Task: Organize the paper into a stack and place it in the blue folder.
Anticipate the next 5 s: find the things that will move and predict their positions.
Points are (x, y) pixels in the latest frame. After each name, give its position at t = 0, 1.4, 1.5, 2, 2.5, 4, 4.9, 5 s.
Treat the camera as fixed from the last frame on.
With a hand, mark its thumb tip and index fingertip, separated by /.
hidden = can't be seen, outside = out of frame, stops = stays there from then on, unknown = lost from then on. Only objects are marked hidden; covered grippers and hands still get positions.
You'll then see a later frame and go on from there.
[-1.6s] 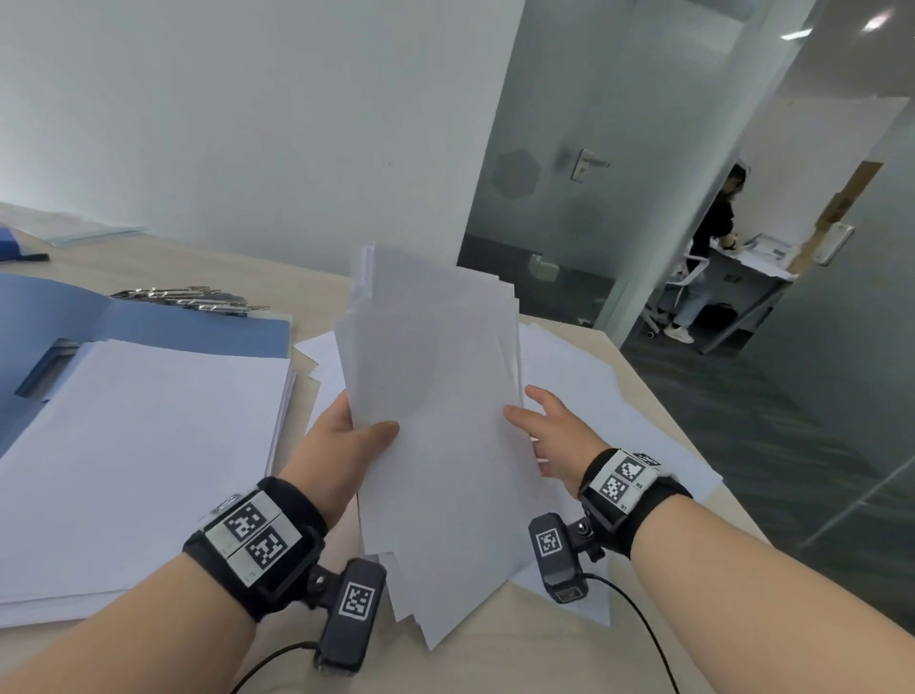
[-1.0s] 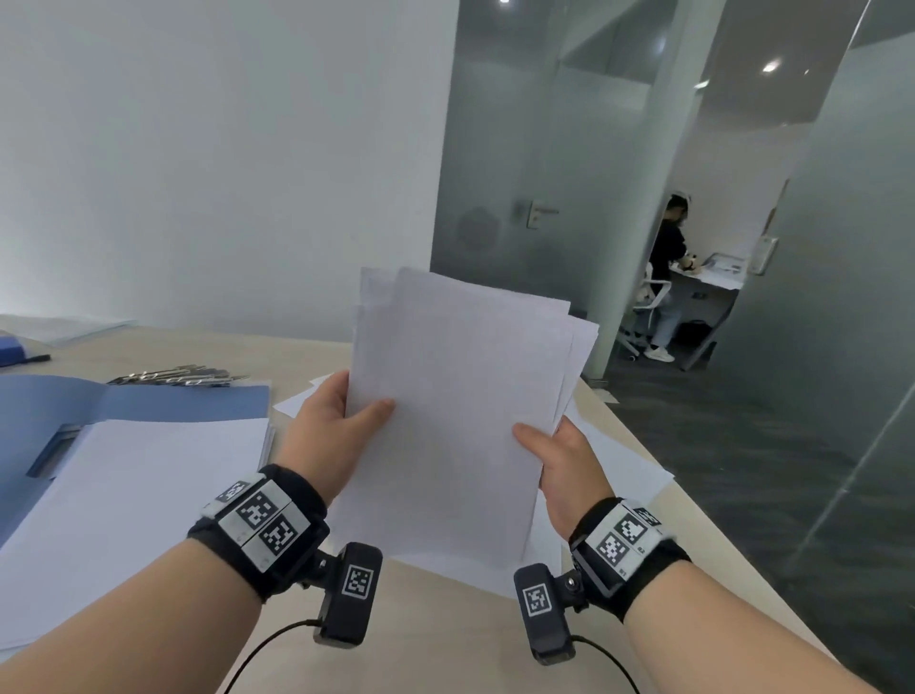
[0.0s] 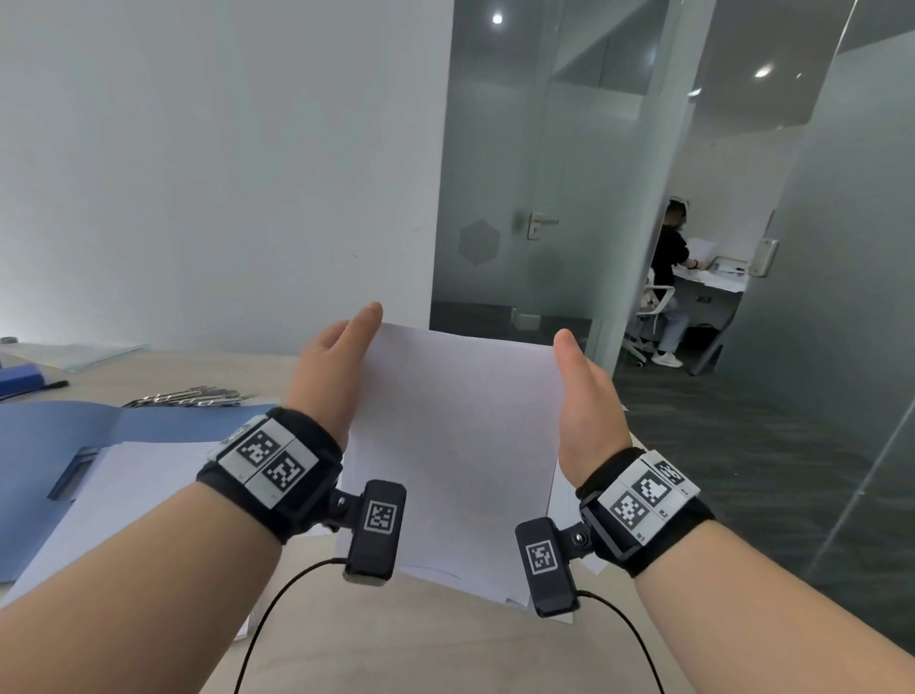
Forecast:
stack of white paper: (455, 461) (467, 441) (468, 450) (389, 458) (183, 524) (228, 506) stops
gathered stack of white paper: hidden hidden hidden hidden hidden (485, 494) (471, 463) (471, 465)
left hand: (377, 306)/(392, 331) (408, 448)/(408, 435) (401, 459)/(407, 444) (303, 490)/(321, 477) (70, 555)/(80, 536) (425, 469)/(442, 460) (440, 497)/(443, 467) (442, 501)/(445, 468)
right hand: (551, 323)/(535, 388) (496, 465)/(496, 450) (495, 473)/(495, 458) (444, 472)/(437, 467) (265, 513)/(252, 504) (546, 474)/(552, 454) (513, 462)/(513, 460) (517, 464)/(528, 449)

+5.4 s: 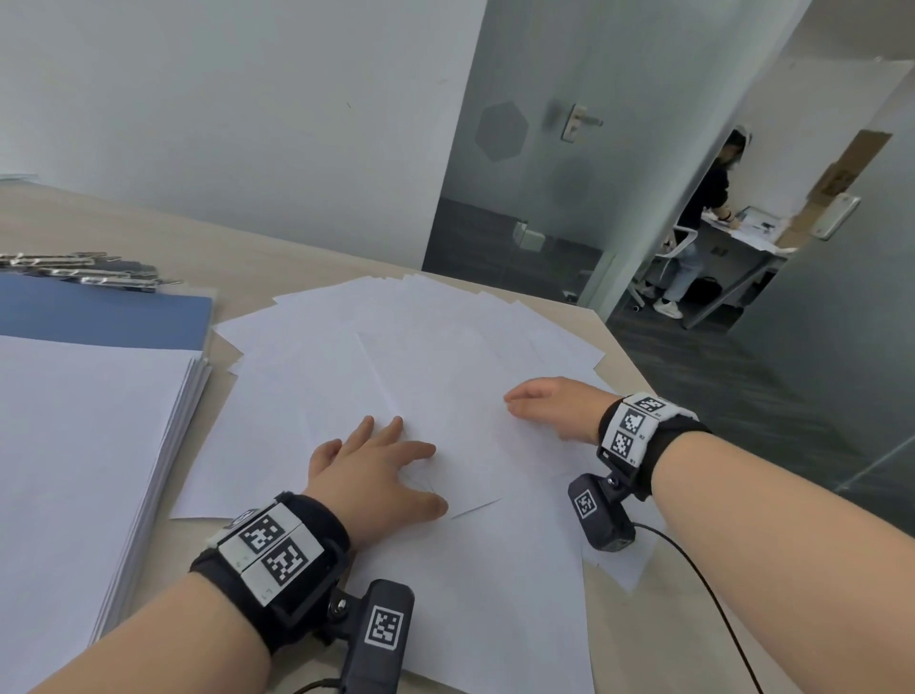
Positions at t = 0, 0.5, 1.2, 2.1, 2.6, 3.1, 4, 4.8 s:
gathered stack of white paper: (472, 436) (457, 432) (458, 430) (456, 433) (458, 433) (456, 432) (455, 432) (495, 451)
left hand: (447, 499)/(442, 443) (446, 483)/(443, 447) (444, 474)/(445, 446) (444, 474)/(447, 450) (444, 474)/(447, 451) (444, 475)/(447, 452) (442, 469)/(444, 439) (417, 430)/(428, 420)
right hand: (508, 406)/(505, 403) (515, 375)/(548, 361) (512, 371)/(541, 369) (481, 368)/(518, 347) (471, 369)/(516, 351) (467, 374)/(501, 367) (466, 362)/(487, 342) (565, 424)/(558, 418)

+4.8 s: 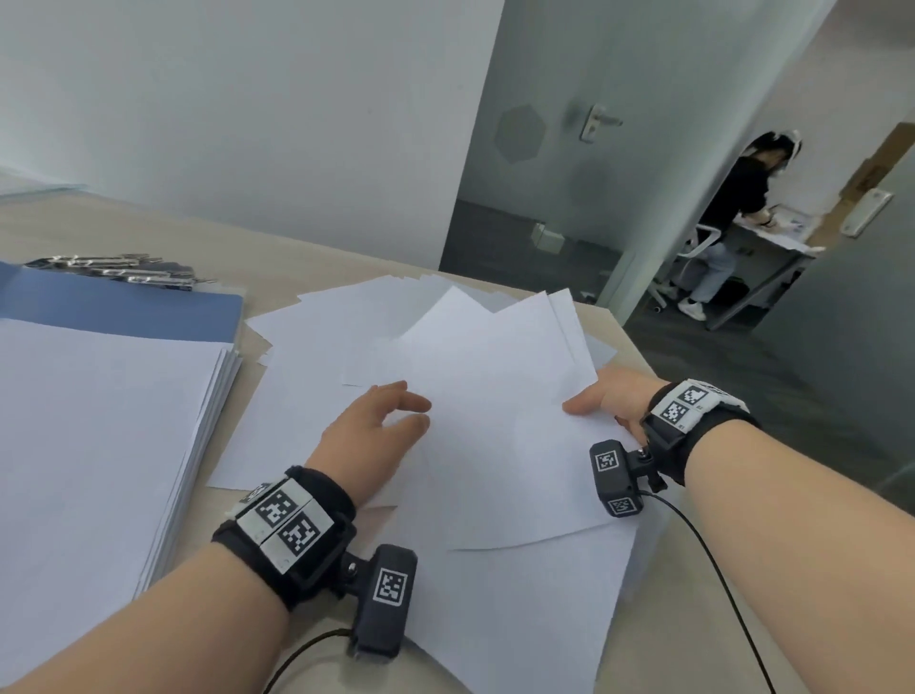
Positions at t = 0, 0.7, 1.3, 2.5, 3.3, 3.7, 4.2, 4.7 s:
gathered stack of white paper: (500, 436) (562, 442) (510, 518) (549, 479) (498, 568) (523, 576) (539, 519) (524, 528)
left hand: (426, 415)/(437, 406) (416, 463)/(374, 424) (336, 423)/(346, 409) (408, 431)/(404, 415) (360, 441)/(374, 441) (426, 436)/(422, 406) (420, 437)/(402, 429) (433, 500)/(424, 488)
right hand: (570, 415)/(564, 410) (650, 473)/(643, 471) (653, 530)/(630, 510) (657, 497)/(636, 477) (633, 542)/(610, 523) (604, 538)/(586, 516) (633, 486)/(620, 474) (633, 454)/(607, 469)

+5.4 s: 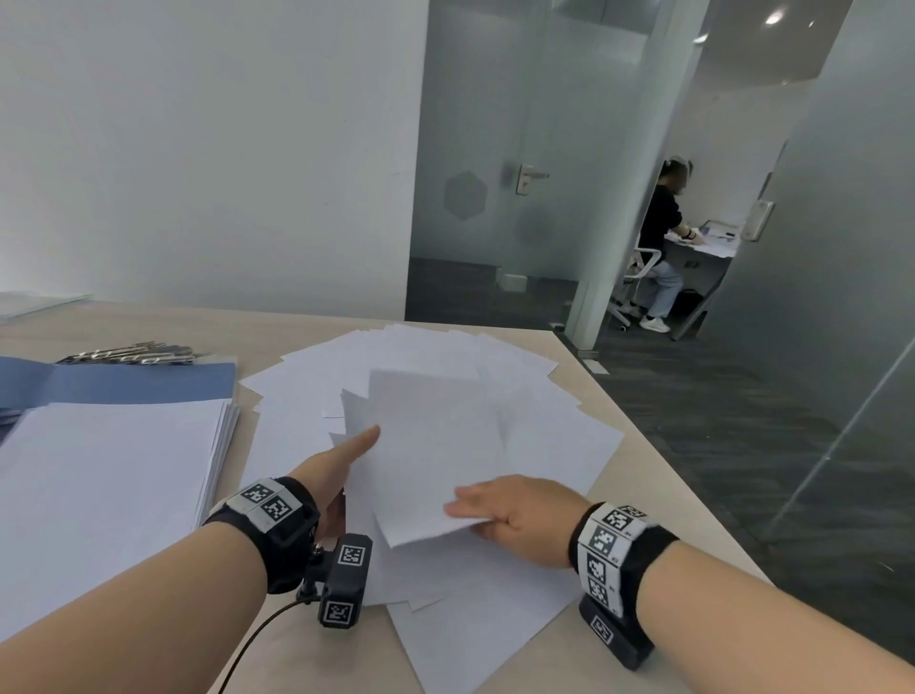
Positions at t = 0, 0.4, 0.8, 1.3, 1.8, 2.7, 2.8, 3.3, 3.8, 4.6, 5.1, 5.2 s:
gathered stack of white paper: (436, 479) (440, 487) (461, 359) (456, 393) (456, 408) (405, 468) (400, 471) (401, 466) (401, 463) (398, 457) (402, 480) (404, 497)
few white paper sheets: hidden hidden hidden hidden hidden (472, 383) (472, 383) (448, 385) (438, 368) (442, 316) (348, 402) (354, 425)
left hand: (383, 437)/(388, 462) (390, 454)/(393, 437) (396, 340)/(386, 321) (392, 371)/(395, 355) (401, 439)/(397, 409) (365, 476)/(381, 449) (364, 475)/(379, 444) (371, 467)/(384, 434) (369, 466)/(386, 432) (364, 460)/(377, 429) (320, 412)/(359, 420) (287, 405)/(348, 412)
right hand: (474, 521)/(444, 501) (491, 448)/(506, 405) (533, 382)/(524, 367) (507, 405)/(502, 391) (488, 441)/(484, 426) (491, 408)/(500, 403) (485, 399)/(497, 392) (451, 389)/(496, 371) (459, 385)/(486, 383) (484, 330)/(486, 330) (448, 406)/(409, 401) (449, 431)/(410, 433)

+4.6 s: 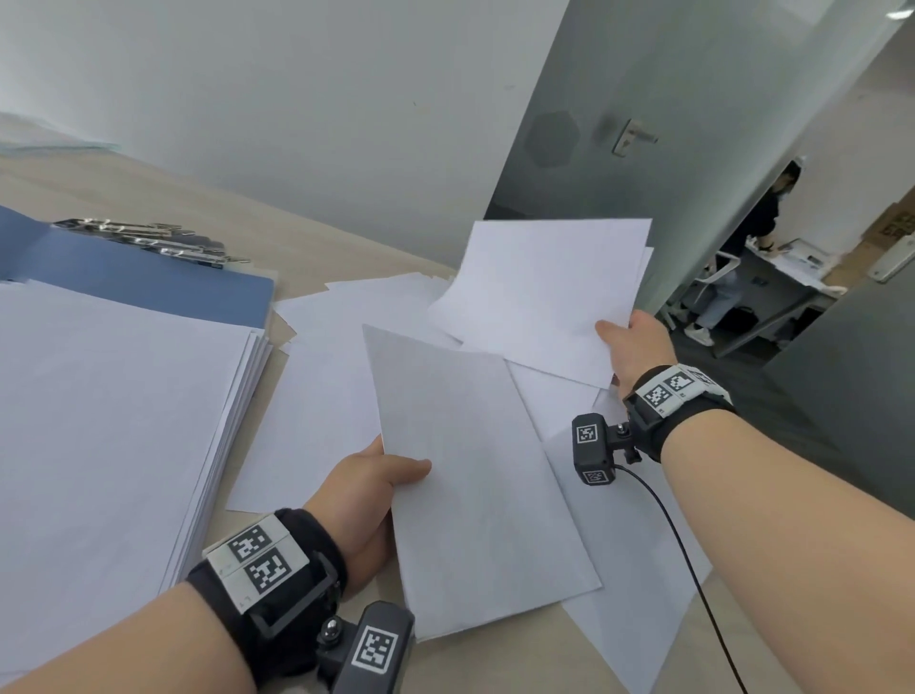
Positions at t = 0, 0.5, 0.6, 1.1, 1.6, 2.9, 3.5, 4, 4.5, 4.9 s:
gathered stack of white paper: (472, 479) (472, 514) (474, 542) (459, 552) (433, 544) (480, 493) (473, 506) (474, 507) (481, 511) (496, 523)
few white paper sheets: (550, 293) (420, 388) (422, 420) (437, 436) (454, 431) (495, 488) hidden hidden hidden hidden
single white paper sheet: (629, 551) (629, 551) (629, 551) (629, 551) (629, 551) (629, 551) (684, 660) (693, 664) (723, 548) (757, 508)
left hand: (427, 472)/(449, 431) (383, 395)/(426, 411) (344, 377)/(415, 398) (400, 456)/(388, 410) (406, 448)/(395, 404) (425, 446)/(432, 428) (416, 469)/(434, 431) (415, 471)/(432, 437) (416, 474)/(429, 440) (423, 502)/(437, 465)
right hand: (596, 325)/(596, 325) (544, 423)/(496, 402) (540, 457)/(486, 442) (528, 463)/(532, 417) (611, 391)/(584, 379) (537, 430)/(535, 396) (610, 545)/(596, 480) (626, 558)/(640, 521) (777, 471)/(774, 485) (810, 480)/(787, 467)

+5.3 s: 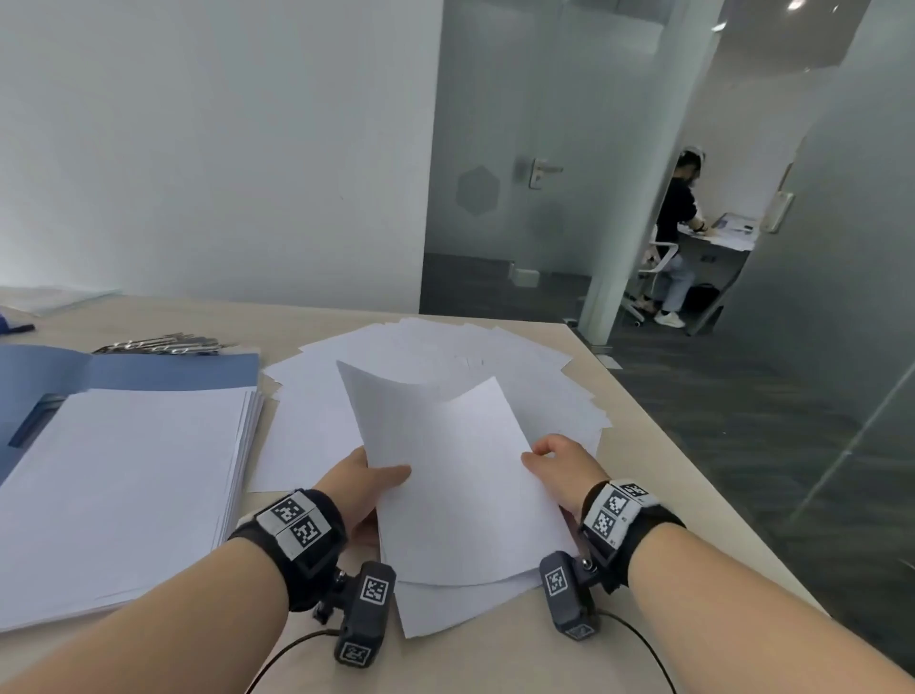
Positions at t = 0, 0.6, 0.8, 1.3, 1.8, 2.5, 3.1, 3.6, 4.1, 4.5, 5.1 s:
gathered stack of white paper: (455, 494) (444, 376) (438, 388) (453, 414) (455, 424) (456, 433) (280, 451) (187, 482) (154, 495) stops
left hand: (406, 467)/(404, 462) (383, 415)/(389, 374) (380, 409)/(374, 367) (390, 414)/(379, 355) (387, 443)/(366, 372) (372, 492)/(377, 463) (105, 506)/(111, 475) outside (249, 493)/(266, 468) (383, 463)/(405, 455) (417, 455)/(432, 444)
right hand: (526, 455)/(530, 461) (527, 408)/(516, 393) (516, 414)/(509, 398) (528, 415)/(538, 391) (524, 446)/(532, 412) (492, 487)/(490, 483) (319, 514)/(298, 493) (204, 497)/(193, 498) (386, 465)/(380, 475) (554, 460)/(546, 460) (531, 401)/(555, 390)

